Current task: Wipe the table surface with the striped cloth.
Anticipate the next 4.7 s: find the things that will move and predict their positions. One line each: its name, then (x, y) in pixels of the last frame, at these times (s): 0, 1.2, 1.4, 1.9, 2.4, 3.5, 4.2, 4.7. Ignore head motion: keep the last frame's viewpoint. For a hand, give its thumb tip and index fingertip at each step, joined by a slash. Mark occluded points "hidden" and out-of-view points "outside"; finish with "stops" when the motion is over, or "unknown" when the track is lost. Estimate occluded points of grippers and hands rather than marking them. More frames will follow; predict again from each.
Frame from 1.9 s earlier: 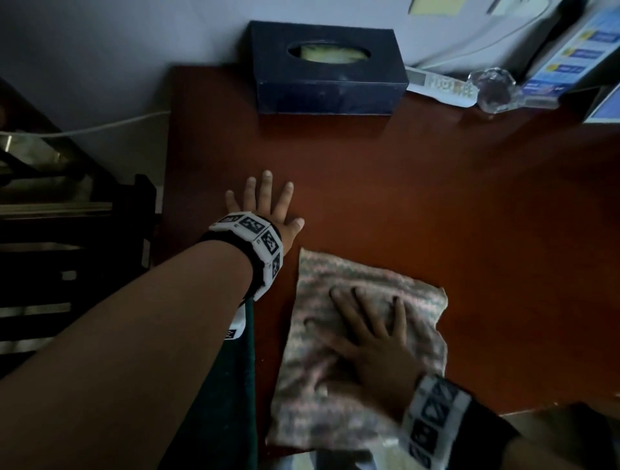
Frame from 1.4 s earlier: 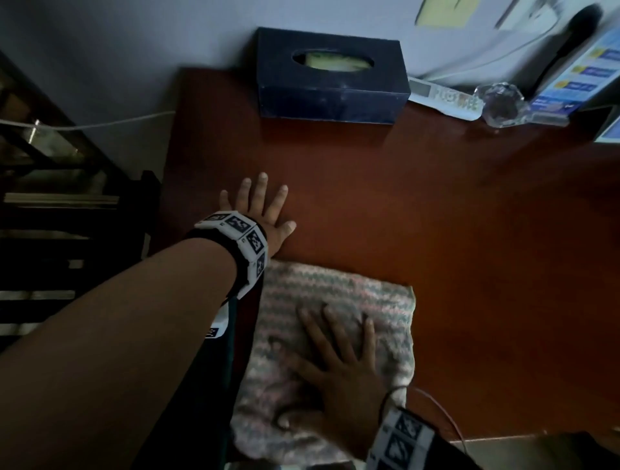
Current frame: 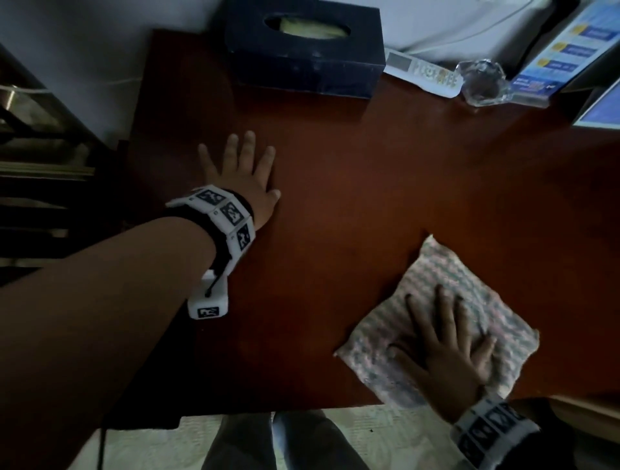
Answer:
striped cloth: (438, 329) (390, 168) (417, 135) (397, 173) (422, 181) (406, 299) (443, 311) (481, 288)
left hand: (277, 187)/(268, 144) (310, 210)/(302, 175) (310, 211)/(302, 174) (311, 211)/(304, 175) (310, 212)/(302, 176) (328, 229)/(327, 192) (330, 247)/(328, 210) (332, 247)/(328, 209)
right hand: (393, 350)/(410, 294) (352, 160)/(355, 130) (390, 128)/(403, 97) (349, 196)/(361, 151) (388, 184)/(397, 145) (363, 322)/(365, 265) (395, 332)/(410, 273) (431, 286)/(457, 246)

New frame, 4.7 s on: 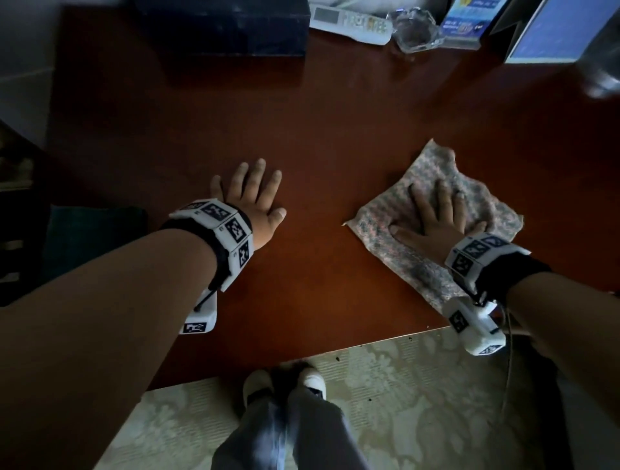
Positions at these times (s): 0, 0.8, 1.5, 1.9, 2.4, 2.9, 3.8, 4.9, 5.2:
striped cloth: (434, 223) (432, 174) (430, 233) (411, 187) (469, 266) (396, 260) (469, 210) (479, 101) (419, 104)
left hand: (283, 205)/(275, 169) (282, 204)/(273, 168) (286, 206)/(270, 173) (280, 204)/(271, 169) (280, 205)/(270, 170) (285, 194)/(271, 167) (399, 176)/(386, 143) (411, 169)/(389, 141) (408, 173)/(388, 141)
right hand: (386, 229)/(408, 188) (382, 180)/(403, 141) (393, 275)/(383, 215) (365, 220)/(370, 167) (437, 300)/(427, 262) (350, 288)/(348, 238) (429, 218)/(429, 173) (445, 110)/(449, 73) (386, 125)/(378, 94)

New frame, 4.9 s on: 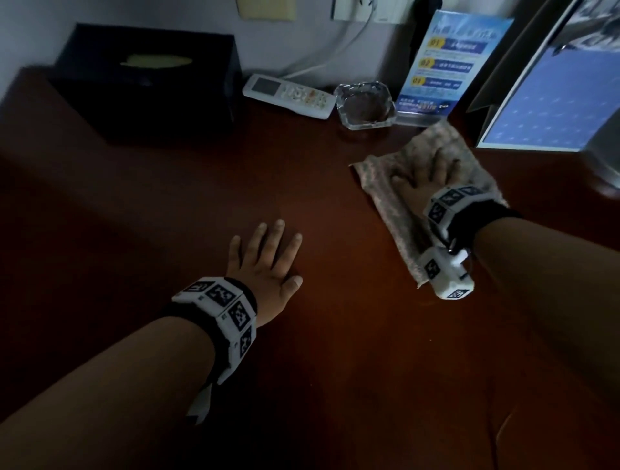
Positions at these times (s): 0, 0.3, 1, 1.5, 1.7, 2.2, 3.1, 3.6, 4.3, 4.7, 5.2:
striped cloth: (426, 192) (348, 189) (426, 186) (419, 239) (440, 194) (405, 342) (363, 314) (414, 443) (378, 379) (365, 383) (215, 290)
left hand: (306, 270)/(295, 231) (306, 273)/(293, 230) (304, 272)/(297, 229) (299, 276)/(295, 232) (299, 275)/(298, 233) (299, 275)/(297, 234) (295, 271)/(299, 231) (305, 306)/(311, 257) (370, 364)/(369, 311) (325, 367)/(331, 312) (251, 317)/(234, 254)
right hand: (388, 196)/(392, 157) (301, 209)/(303, 172) (376, 200)/(394, 167) (380, 249)/(384, 200) (404, 188)/(423, 157) (348, 379)/(350, 312) (305, 336)/(307, 278) outside/(350, 427) (369, 356)/(379, 305) (368, 363)/(377, 305) (351, 355)/(356, 306)

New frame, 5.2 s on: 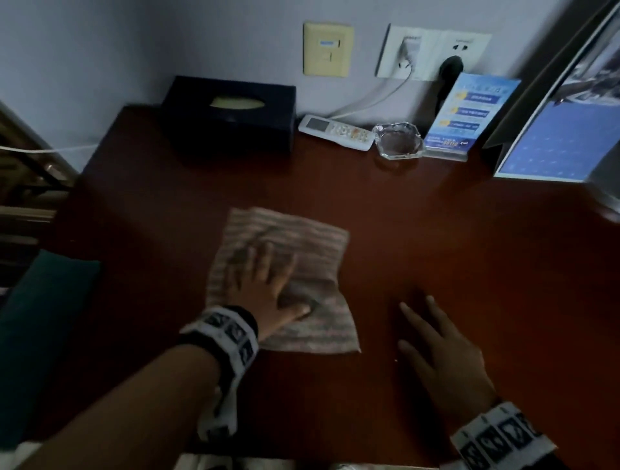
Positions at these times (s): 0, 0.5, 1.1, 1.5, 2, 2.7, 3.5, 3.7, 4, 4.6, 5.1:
striped cloth: (281, 283) (342, 282) (297, 296) (409, 364) (431, 385) (548, 413) (425, 406) (425, 407) (533, 425) outside (581, 380)
left hand: (312, 307)/(296, 254) (364, 320)/(366, 266) (343, 336)/(324, 267) (458, 405)/(433, 334) (369, 284)/(373, 254) (385, 289)/(377, 254) stops
right hand: (400, 340)/(403, 299) (389, 351)/(396, 305) (424, 316)/(409, 301) (426, 340)/(413, 323) (358, 369)/(367, 324) (503, 383)/(500, 349) (390, 408)/(385, 376) (371, 389)/(373, 362) (497, 395)/(488, 354) outside (521, 325)/(528, 296)

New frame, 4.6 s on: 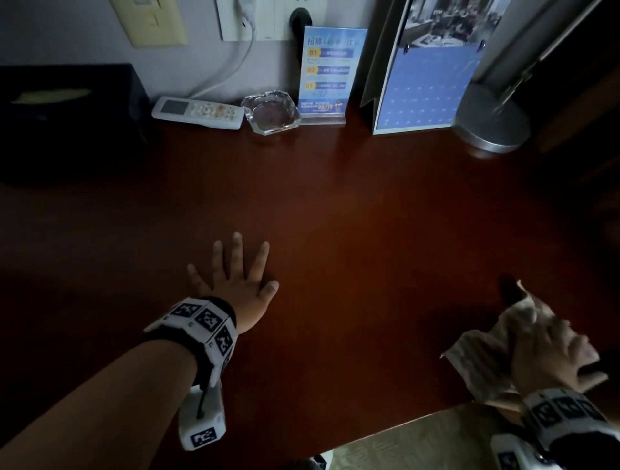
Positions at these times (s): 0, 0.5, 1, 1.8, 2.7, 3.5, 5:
striped cloth: (518, 349) (465, 311) (426, 279) (365, 212) (358, 228) (371, 259) (404, 264)
right hand: (523, 329)/(533, 313) (413, 274)/(416, 245) (375, 257)/(390, 222) (314, 191)/(329, 159) (326, 250)/(322, 202) (337, 290)/(337, 227) (351, 271)/(373, 220)

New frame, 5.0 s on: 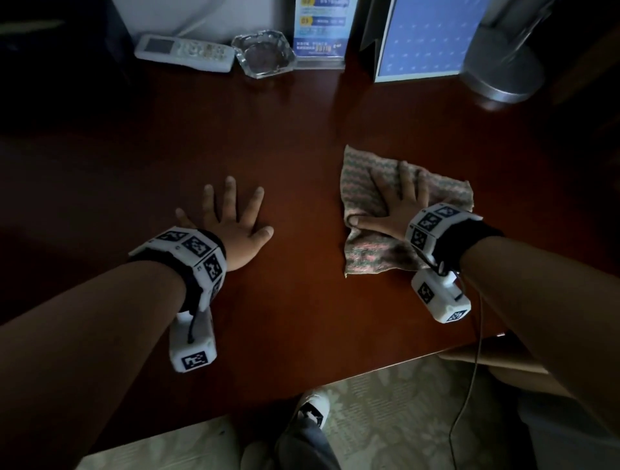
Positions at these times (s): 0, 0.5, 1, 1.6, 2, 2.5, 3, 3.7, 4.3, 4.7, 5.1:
striped cloth: (402, 215) (402, 208) (399, 181) (349, 244) (425, 162) (343, 171) (452, 148) (453, 138) (440, 181) (474, 145) (461, 209)
left hand: (274, 226)/(260, 189) (274, 224)/(259, 186) (274, 220)/(259, 186) (276, 223)/(259, 184) (273, 219)/(260, 184) (273, 216)/(258, 183) (361, 202)/(334, 173) (359, 212)/(336, 175) stops
right hand: (348, 222)/(372, 171) (349, 217)/(369, 162) (349, 183)/(357, 131) (310, 268)/(289, 218) (382, 148)/(391, 117) (300, 184)/(292, 140) (425, 139)/(436, 117) (411, 153)/(418, 106) (409, 195)/(400, 146) (432, 153)/(442, 115) (440, 244)/(417, 184)

